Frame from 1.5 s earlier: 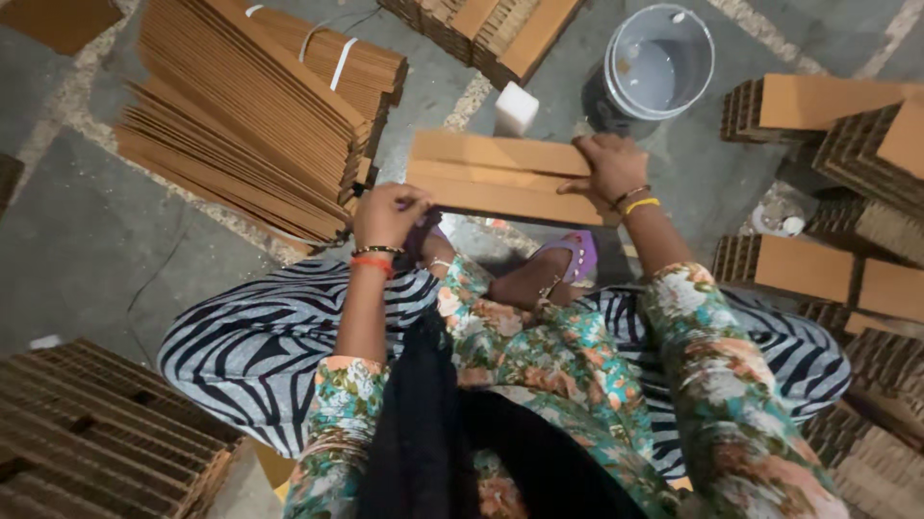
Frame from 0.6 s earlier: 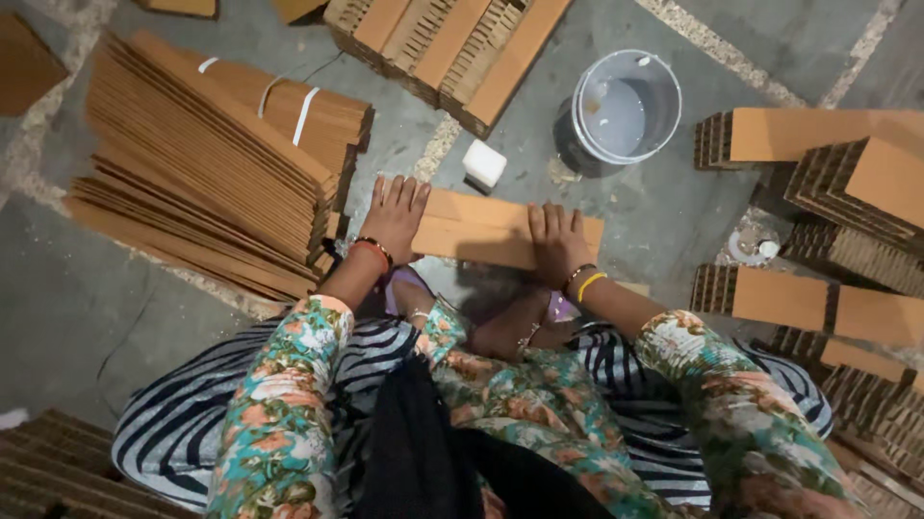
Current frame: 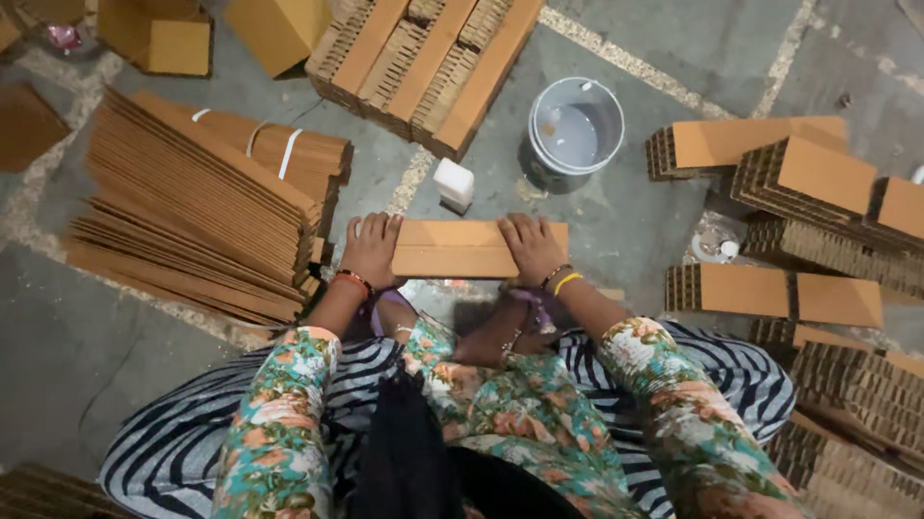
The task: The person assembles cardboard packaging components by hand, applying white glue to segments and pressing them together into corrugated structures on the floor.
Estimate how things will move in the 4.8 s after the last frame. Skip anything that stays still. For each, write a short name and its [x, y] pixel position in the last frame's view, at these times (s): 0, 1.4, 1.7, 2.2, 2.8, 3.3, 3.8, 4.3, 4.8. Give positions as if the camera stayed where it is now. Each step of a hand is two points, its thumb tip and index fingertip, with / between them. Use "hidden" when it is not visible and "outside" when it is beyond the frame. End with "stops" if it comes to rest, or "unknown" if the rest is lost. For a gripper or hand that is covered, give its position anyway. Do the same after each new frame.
glued honeycomb cardboard assembly: [459, 249] [487, 243] [478, 242] [478, 234] [479, 245] [474, 245] [466, 235] [472, 237] [472, 240]
left hand: [403, 270]/[396, 215] [442, 273]/[427, 206] [442, 259]/[431, 201] [437, 255]/[427, 199] [465, 265]/[462, 214] [463, 258]/[462, 214] [386, 262]/[407, 206] [391, 263]/[411, 200] [396, 267]/[413, 204]
right hand: [510, 284]/[504, 219] [513, 258]/[527, 211] [502, 278]/[515, 215] [504, 271]/[516, 215] [472, 253]/[479, 213] [465, 262]/[473, 214] [535, 254]/[528, 208] [554, 260]/[534, 209] [543, 266]/[534, 213]

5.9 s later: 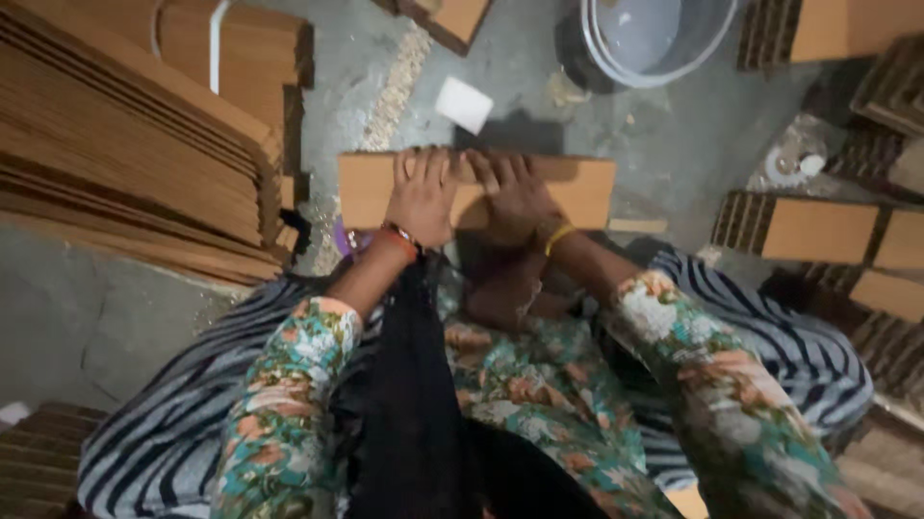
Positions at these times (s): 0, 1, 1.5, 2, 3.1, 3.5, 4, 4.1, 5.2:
glued honeycomb cardboard assembly: [476, 192] [487, 214] [493, 202] [478, 191] [469, 181] [477, 191] [469, 171] [467, 174] [479, 184]
left hand: [453, 213]/[455, 155] [386, 247]/[407, 171] [396, 229]/[419, 157] [442, 227]/[441, 153] [411, 213]/[420, 141] [377, 223]/[402, 148] [374, 210]/[397, 129] [373, 211]/[397, 132] [455, 207]/[459, 144]
right hand: [475, 220]/[474, 155] [595, 241]/[583, 176] [587, 229]/[580, 166] [482, 216]/[487, 149] [519, 211]/[516, 145] [580, 223]/[561, 155] [575, 196]/[560, 136] [571, 202]/[560, 140] [494, 202]/[489, 142]

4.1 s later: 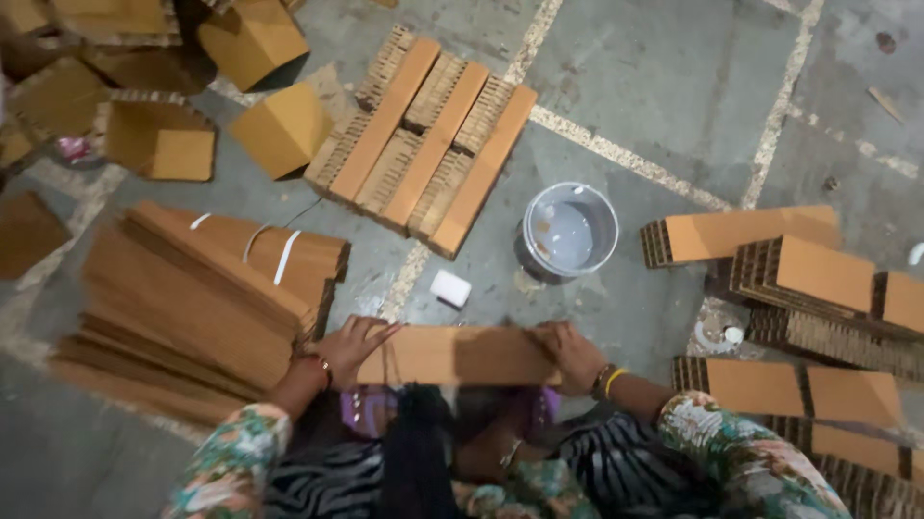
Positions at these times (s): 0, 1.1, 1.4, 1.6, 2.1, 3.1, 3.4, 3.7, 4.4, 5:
glued honeycomb cardboard assembly: [456, 355] [468, 363] [470, 360] [471, 364] [460, 371] [459, 361] [459, 353] [456, 372] stops
left hand: [373, 387]/[399, 320] [447, 383]/[451, 329] [453, 387]/[452, 328] [458, 394]/[454, 333] [375, 401]/[390, 337] [385, 382]/[396, 327] [456, 374]/[457, 323] [451, 382]/[454, 337] [439, 396]/[443, 339] [359, 404]/[386, 338]
right hand: [549, 379]/[533, 326] [482, 379]/[475, 328] [481, 391]/[480, 330] [484, 395]/[481, 336] [555, 398]/[540, 342] [526, 377]/[527, 327] [472, 376]/[471, 321] [466, 399]/[467, 338] [476, 399]/[473, 340] [549, 383]/[540, 348]

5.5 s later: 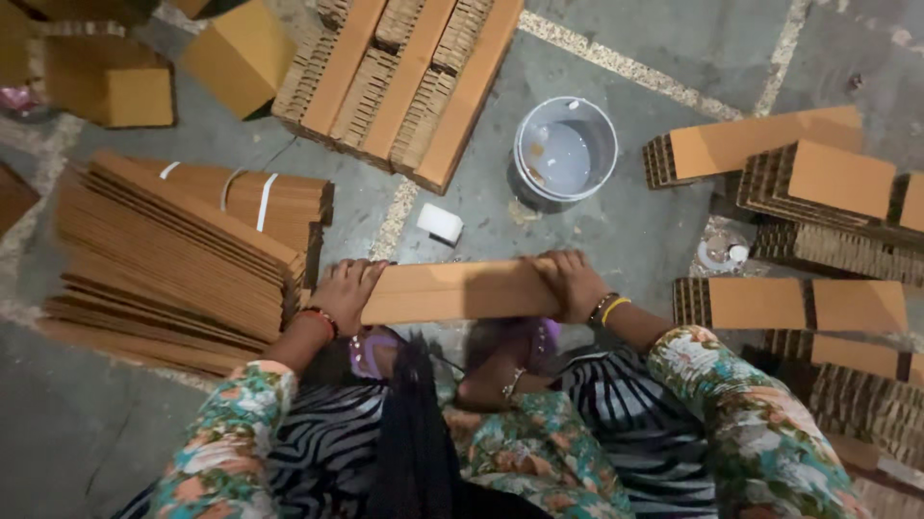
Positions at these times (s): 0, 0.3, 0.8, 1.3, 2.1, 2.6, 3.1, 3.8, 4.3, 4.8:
glued honeycomb cardboard assembly: [458, 290] [453, 272] [440, 275] [458, 272] [443, 271] [449, 262] [443, 272] [455, 264] stops
white plastic glue bottle: [439, 225] [439, 225] [439, 225] [439, 225] [439, 225] [439, 225] [439, 225] [439, 225] [447, 174] [624, 223]
left hand: [375, 322]/[382, 257] [417, 312]/[408, 247] [448, 302]/[437, 237] [463, 296]/[447, 237] [339, 297]/[372, 237] [367, 293]/[385, 225] [340, 261]/[336, 259] [375, 275]/[350, 267] stops
right hand: [545, 312]/[530, 255] [500, 285]/[495, 235] [455, 299]/[452, 244] [462, 292]/[461, 237] [540, 288]/[522, 239] [532, 276]/[520, 227] [535, 222]/[540, 225] [539, 237]/[558, 226] [461, 177]/[475, 130] [645, 216]/[681, 184]

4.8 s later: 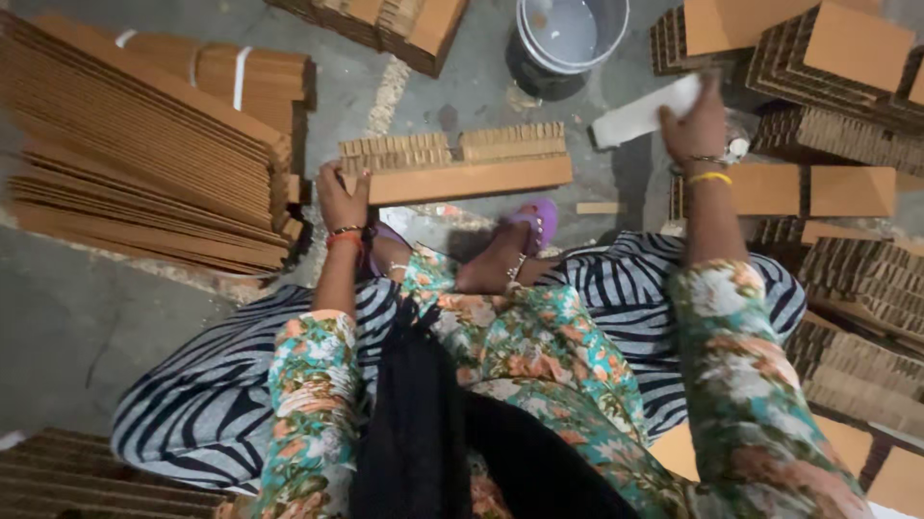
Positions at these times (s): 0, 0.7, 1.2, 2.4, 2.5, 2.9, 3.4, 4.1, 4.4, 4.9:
left hand: [366, 173]/[338, 164] [373, 140]/[366, 140] [383, 143]/[373, 141] [449, 131]/[447, 122] [447, 138]/[439, 117] [319, 145]/[307, 134] [325, 133]/[328, 126] [461, 125]/[454, 128] [455, 127]/[448, 124] [455, 129]/[445, 128]
right hand: [668, 106]/[712, 66] [523, 135]/[522, 123] [525, 135]/[527, 130] [462, 139]/[468, 120] [465, 138]/[468, 122] [550, 117]/[553, 117] [554, 109]/[557, 112] [458, 127]/[462, 108] [456, 139]/[468, 131] [458, 141]/[465, 128]

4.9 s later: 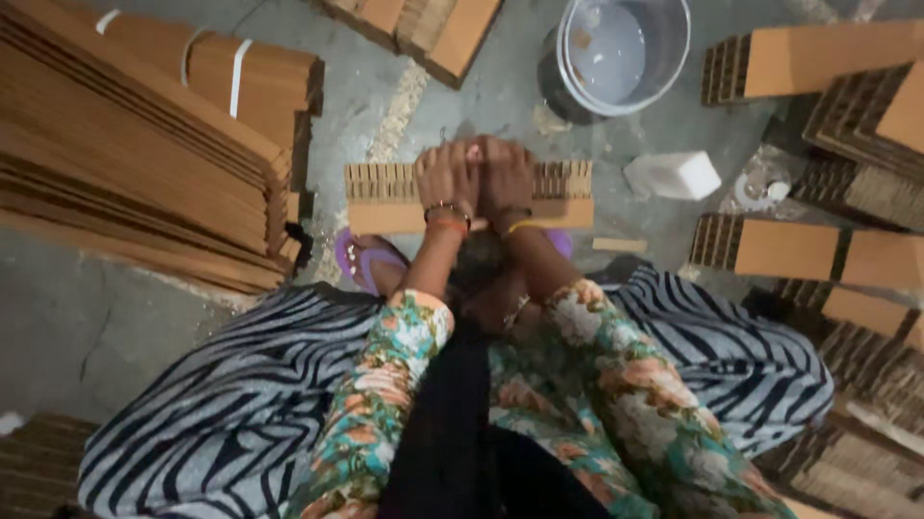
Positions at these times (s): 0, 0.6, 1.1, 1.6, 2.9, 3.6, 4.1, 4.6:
glued honeycomb cardboard assembly: [469, 196] [468, 198] [476, 173] [472, 164] [462, 169] [470, 183] [460, 180] [458, 187]
left hand: [473, 149]/[462, 146] [366, 146]/[349, 145] [362, 117]/[360, 136] [351, 161]/[343, 162] [452, 101]/[440, 133] [462, 120]/[448, 139] [346, 127]/[347, 141] [353, 135]/[354, 147]
right hand: [474, 161]/[483, 147] [555, 164]/[561, 155] [594, 118]/[584, 137] [595, 128]/[593, 136] [453, 117]/[461, 103] [455, 146]/[461, 127] [545, 132]/[547, 132] [540, 141]/[544, 139]

